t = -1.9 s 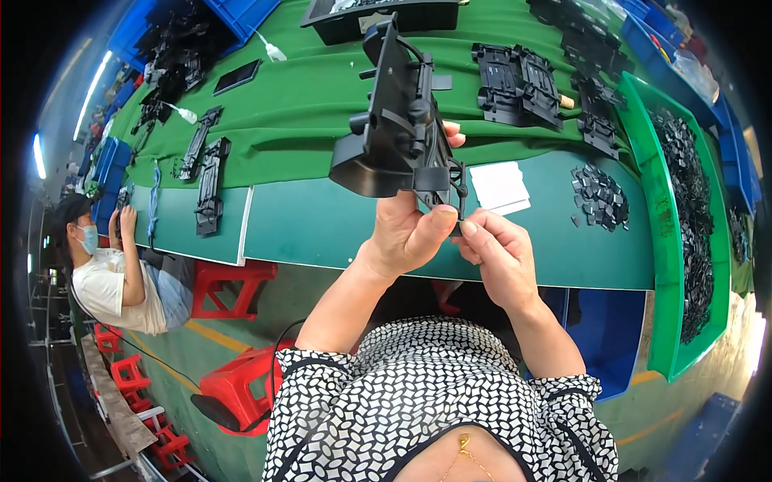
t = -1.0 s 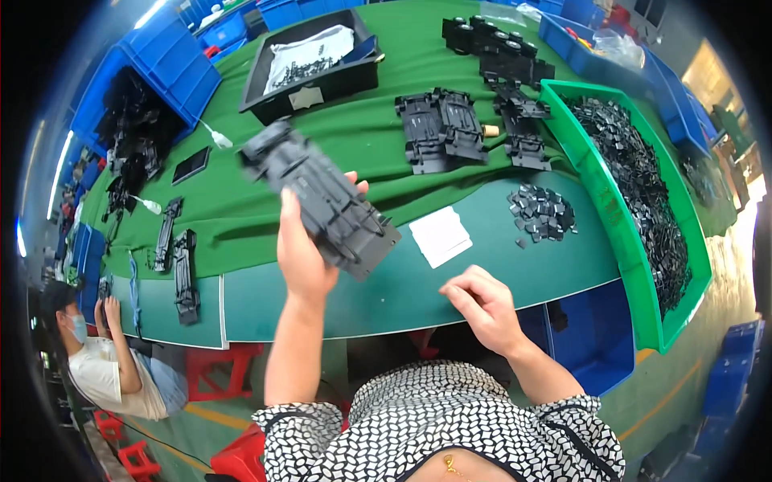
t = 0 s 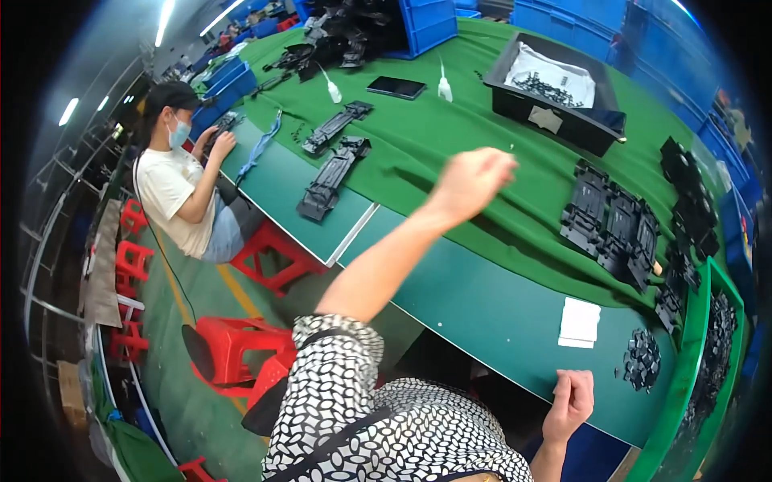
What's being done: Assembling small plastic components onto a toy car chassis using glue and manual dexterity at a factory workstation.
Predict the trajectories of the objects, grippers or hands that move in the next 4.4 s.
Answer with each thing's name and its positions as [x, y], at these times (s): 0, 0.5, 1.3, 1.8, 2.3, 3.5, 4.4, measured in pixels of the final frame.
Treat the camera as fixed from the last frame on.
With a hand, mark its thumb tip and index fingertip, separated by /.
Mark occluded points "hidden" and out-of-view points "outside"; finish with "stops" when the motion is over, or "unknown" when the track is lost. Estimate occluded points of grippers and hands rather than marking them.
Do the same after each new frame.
black toy car chassis: [333, 178] [349, 161] [542, 323] [549, 298] [544, 295] [533, 293] [529, 289]
small black plastic piece: [616, 372] [616, 372] [616, 372] [615, 368] [616, 361] [623, 357] [582, 315]
left hand: [505, 156]/[505, 162] [351, 187]/[321, 156] [526, 295]/[553, 273] [533, 258]/[565, 260] [529, 262]/[558, 259] [527, 266]/[554, 263] [530, 268]/[555, 265]
right hand: [564, 376]/[560, 376] [559, 376]/[557, 376] [523, 380]/[515, 363] [617, 382]/[623, 371] [615, 375]/[621, 369] [621, 367]/[626, 360] [589, 320]/[593, 318]

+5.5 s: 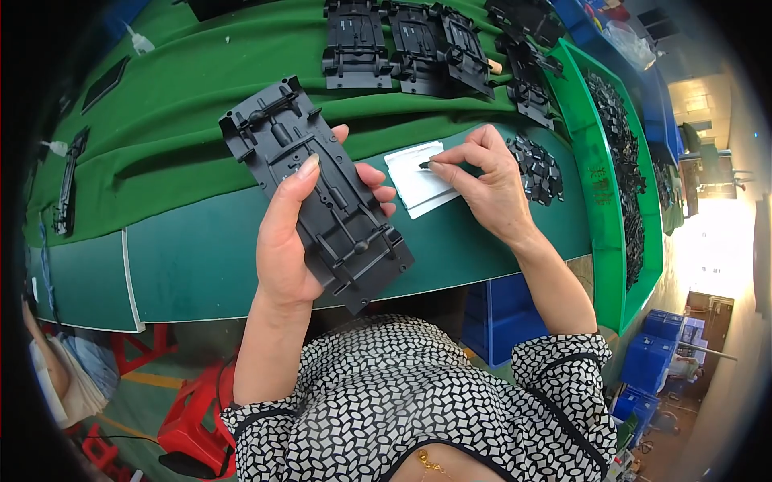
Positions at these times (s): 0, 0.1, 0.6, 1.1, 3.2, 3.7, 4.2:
small black plastic piece: [425, 165] [422, 166] [423, 168] [446, 172] [408, 259] stops
left hand: [299, 164]/[345, 134] [301, 165]/[346, 132] [302, 163]/[343, 131] [237, 158]/[344, 124] [198, 218]/[361, 128] unknown
right hand: [440, 172]/[438, 164] [437, 173]/[438, 165] [438, 175]/[439, 167] [460, 180]/[459, 168] [432, 274]/[429, 271] stops

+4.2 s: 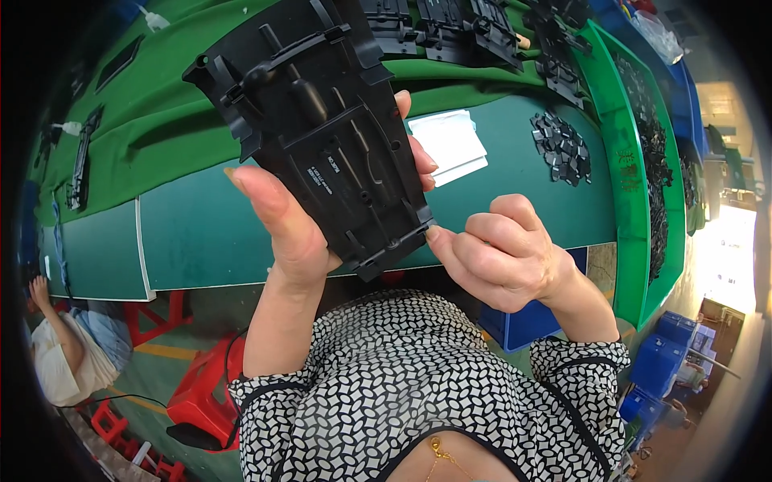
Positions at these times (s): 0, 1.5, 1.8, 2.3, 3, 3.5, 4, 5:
black toy car chassis: [323, 142] [270, 268] [301, 290] [308, 287] [287, 168] [319, 135] [315, 140] [311, 139]
small black plastic piece: [428, 225] [449, 241] [426, 233] [422, 232] hidden hidden hidden hidden
small black plastic piece: hidden hidden hidden hidden [565, 181] [553, 171] [537, 174] [453, 132]
left hand: [203, 187]/[382, 90] [320, 286]/[244, 152] [359, 307]/[286, 177] [370, 304]/[298, 165] [192, 149]/[289, 89] [247, 96]/[327, 72] [247, 104]/[328, 81] [245, 108]/[331, 87]
right hand: [451, 246]/[448, 241] [451, 250]/[442, 255] [433, 249]/[430, 258] [429, 247]/[430, 258] [523, 218]/[525, 213] [553, 179]/[557, 171] [543, 179]/[547, 172] [468, 137]/[468, 130]

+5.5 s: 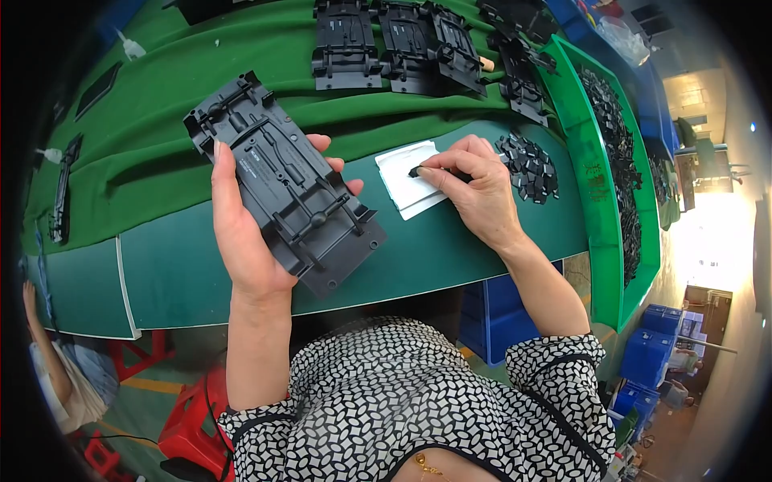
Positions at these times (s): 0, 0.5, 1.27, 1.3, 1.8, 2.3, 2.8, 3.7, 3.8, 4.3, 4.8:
black toy car chassis: [283, 181] [283, 179] [291, 163] [291, 164] [311, 160] [314, 159] [319, 157] [319, 155] [317, 153] [294, 159] [269, 167]
small black plastic piece: hidden hidden [373, 221] [372, 224] [369, 235] [368, 235] [366, 237] [358, 239] [355, 239] [352, 233] [349, 226]
small black plastic piece: [414, 172] [415, 169] [347, 292] [342, 292] [333, 285] [332, 284] [335, 282] [322, 277] [320, 275] [319, 274] [298, 292]
left hand: [217, 152]/[300, 127] [218, 151]/[300, 127] [198, 160]/[321, 124] [198, 160]/[326, 126] [199, 163]/[338, 130] [203, 161]/[344, 130] [205, 162]/[346, 126] [198, 170]/[344, 126] [199, 171]/[342, 126] unknown
right hand: [429, 175]/[430, 166] [432, 172]/[434, 164] [394, 295]/[366, 289] [389, 294]/[360, 288] [376, 289]/[352, 287] [371, 286]/[353, 285] [377, 280]/[349, 287] [369, 285]/[348, 277] [368, 284]/[347, 275] [367, 283]/[344, 271] [387, 292]/[375, 291]

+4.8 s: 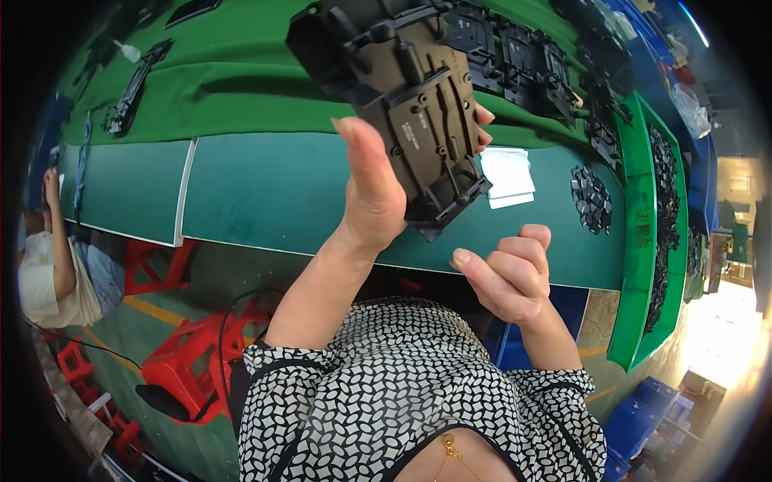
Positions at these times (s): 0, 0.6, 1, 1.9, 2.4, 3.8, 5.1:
black toy car chassis: [408, 118] [405, 101] [456, 108] [526, 47] stops
black toy car chassis: [135, 88] [135, 88] [135, 88] [144, 76] [134, 87] [253, 102] [439, 234]
small black plastic piece: hidden hidden hidden hidden [609, 224] hidden [523, 259]
left hand: [307, 131]/[461, 93] [347, 110]/[454, 87] [413, 37]/[497, 93] [144, 86]/[127, 92] [129, 97]/[121, 100] [217, 141]/[254, 129] [409, 232]/[407, 212]
right hand: [462, 266]/[462, 257] [488, 238]/[496, 224] [507, 198]/[490, 207] [587, 177]/[578, 190] [614, 233]/[605, 238] [591, 238]/[591, 227] [531, 264]/[527, 255]

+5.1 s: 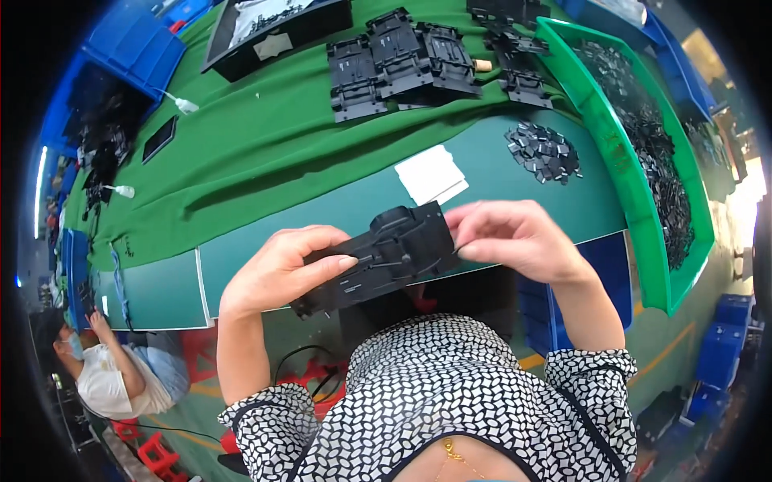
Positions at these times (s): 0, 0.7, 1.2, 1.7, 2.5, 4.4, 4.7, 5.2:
black toy car chassis: [374, 259] [334, 195] [311, 195] [311, 199] [313, 197] [311, 197] [312, 195] [314, 191]
small black plastic piece: [457, 251] [421, 221] [448, 203] [456, 190] [437, 172] [437, 172] [439, 172] [420, 218]
left hand: [349, 266]/[349, 250] [300, 198]/[336, 167] [268, 188]/[299, 150] [271, 191]/[305, 155] [278, 188]/[311, 153] [268, 191]/[313, 152] [256, 198]/[310, 150] [252, 202]/[324, 144]
right hand: [468, 252]/[461, 246] [432, 224]/[425, 215] [461, 203]/[450, 200] [471, 188]/[458, 186] [448, 171]/[448, 165] [453, 169]/[452, 164] [455, 168]/[453, 163] [455, 230]/[435, 210]

